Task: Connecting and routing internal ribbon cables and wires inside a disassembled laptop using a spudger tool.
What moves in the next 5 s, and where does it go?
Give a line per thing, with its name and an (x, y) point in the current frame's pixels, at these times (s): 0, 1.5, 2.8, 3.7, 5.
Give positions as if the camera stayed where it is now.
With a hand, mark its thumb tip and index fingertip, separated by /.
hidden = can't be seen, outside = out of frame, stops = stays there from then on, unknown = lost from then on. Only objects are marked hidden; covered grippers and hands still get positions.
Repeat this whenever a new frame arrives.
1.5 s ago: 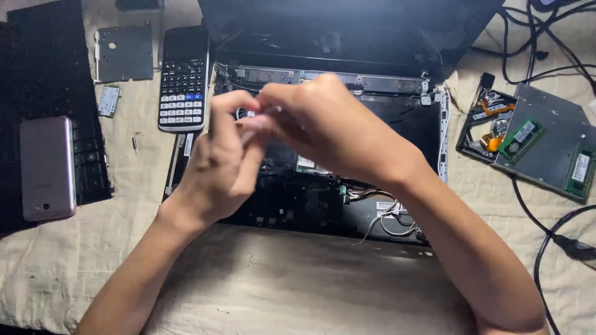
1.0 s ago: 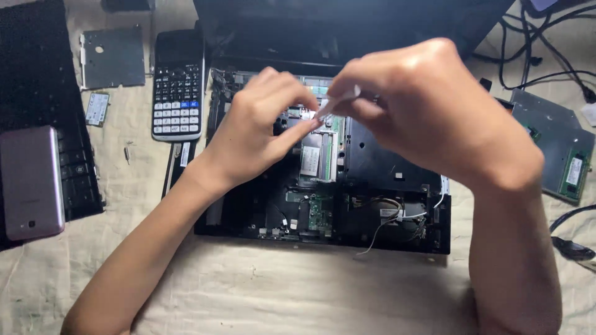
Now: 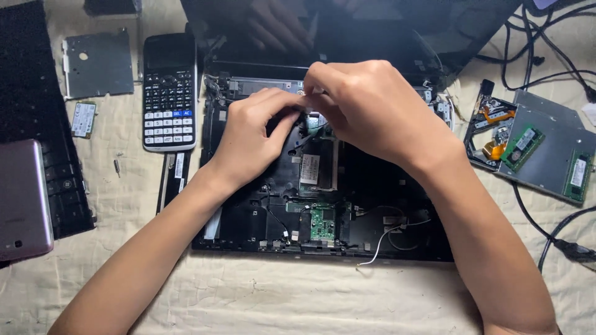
small white screwdriver-like tool: hidden hidden (310, 106) (314, 110) (323, 118)
left hand: (297, 112)/(310, 106) (311, 127)/(307, 130) (314, 111)/(315, 111) (317, 117)/(321, 116) (321, 121)/(333, 113)
right hand: (319, 99)/(321, 98) (309, 126)/(305, 110) (316, 111)/(315, 99) (321, 112)/(314, 101) unknown

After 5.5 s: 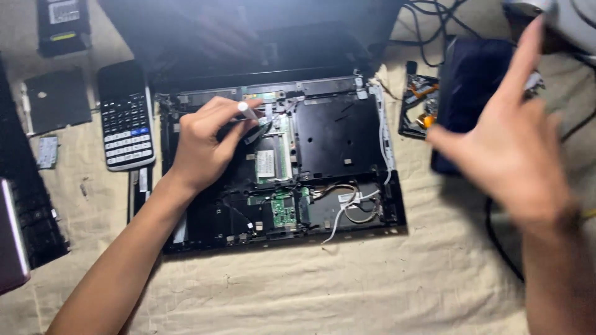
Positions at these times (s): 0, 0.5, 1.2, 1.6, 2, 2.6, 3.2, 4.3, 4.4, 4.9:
small white screwdriver-like tool: (247, 111) (250, 113) hidden hidden hidden hidden (243, 93) (241, 97) stops
black smartphone in dark case: (470, 98) (448, 168) stops
left hand: (251, 119)/(261, 103) (254, 119)/(262, 108) (239, 130)/(251, 126) (251, 118)/(249, 110) (251, 120)/(248, 119) (254, 123)/(257, 116) (247, 103)/(251, 100) (244, 102)/(249, 109) (243, 102)/(247, 111) (250, 108)/(247, 110)
right hand: (433, 129)/(545, 21) (405, 163)/(481, 58) (260, 116)/(254, 118) (266, 112)/(250, 101) (266, 116)/(258, 110) (258, 109)/(250, 101) (249, 92)/(252, 91) (248, 89)/(258, 93) (258, 86)/(256, 94) (250, 88)/(256, 90)

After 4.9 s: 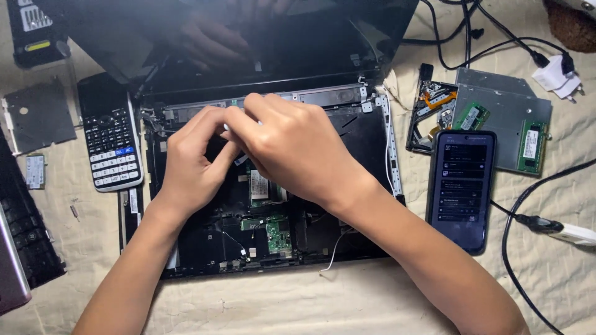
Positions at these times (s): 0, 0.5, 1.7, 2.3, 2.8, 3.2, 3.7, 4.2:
left hand: (238, 134)/(235, 137) (234, 131)/(232, 144) (225, 138)/(226, 141) (230, 134)/(234, 132) (230, 130)/(229, 138) (236, 126)/(226, 139) (225, 136)/(213, 132) (227, 135)/(216, 125)
right hand: (233, 120)/(241, 122) (255, 113)/(245, 128) (257, 111)/(246, 124) (250, 114)/(242, 125) (254, 110)/(244, 129) (258, 111)/(247, 133) (258, 116)/(248, 141) (261, 115)/(249, 142)

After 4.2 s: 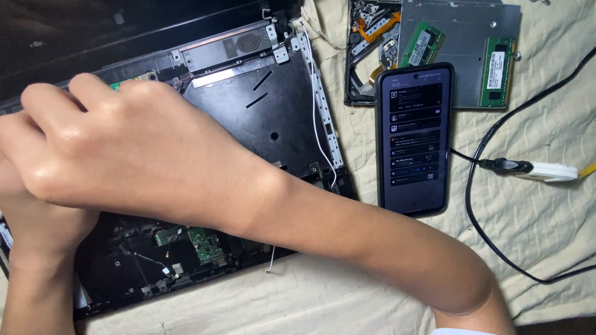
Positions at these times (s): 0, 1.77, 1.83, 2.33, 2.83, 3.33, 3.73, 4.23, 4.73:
small white screwdriver-like tool: hidden hidden hidden hidden hidden (37, 120) (22, 126) (34, 125) (35, 121)
right hand: (75, 103)/(67, 152) (78, 115)/(72, 164) (78, 113)/(73, 166) (76, 103)/(71, 157) (70, 102)/(68, 153) (38, 107)/(33, 138) (28, 103)/(11, 138) (22, 101)/(19, 136) (38, 97)/(26, 135)

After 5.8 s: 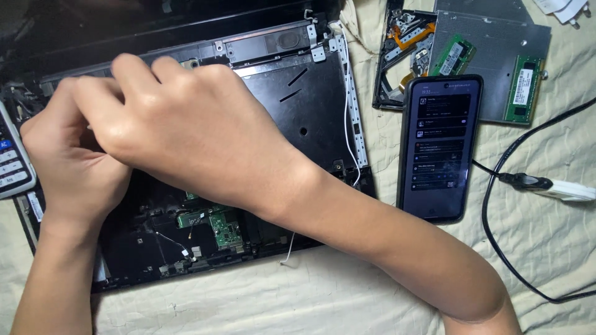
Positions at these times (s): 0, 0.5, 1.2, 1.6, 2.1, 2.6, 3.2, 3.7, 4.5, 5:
left hand: (130, 112)/(128, 109) (126, 125)/(116, 137) (126, 101)/(119, 103) (129, 102)/(121, 103) (119, 113)/(126, 108) (135, 105)/(131, 110) (121, 105)/(130, 125) (114, 105)/(124, 113) (118, 103)/(125, 125) (119, 127)/(118, 113)
right hand: (135, 84)/(129, 115) (136, 86)/(130, 120) (133, 82)/(117, 100) (138, 80)/(126, 108) (76, 129)/(134, 108) (100, 88)/(124, 107) (132, 89)/(129, 116) (69, 130)/(127, 99) (130, 98)/(124, 109) (54, 135)/(105, 93)

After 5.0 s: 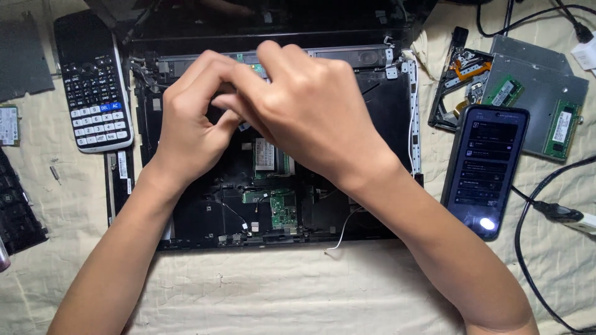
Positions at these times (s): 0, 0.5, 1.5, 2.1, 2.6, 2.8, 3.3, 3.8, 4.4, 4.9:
left hand: (233, 106)/(241, 94) (249, 92)/(245, 75) (236, 101)/(243, 94) (251, 91)/(251, 95) (238, 100)/(248, 96) (242, 94)/(248, 98) (235, 99)/(236, 102) (231, 105)/(243, 106) (251, 105)/(237, 104) (254, 95)/(253, 84)
right hand: (215, 99)/(247, 75) (226, 72)/(254, 71) (214, 103)/(256, 81) (267, 69)/(261, 86) (256, 75)/(253, 98) (265, 79)/(259, 102) (221, 100)/(256, 99) (226, 84)/(269, 87) (252, 72)/(257, 91) (259, 79)/(268, 90)

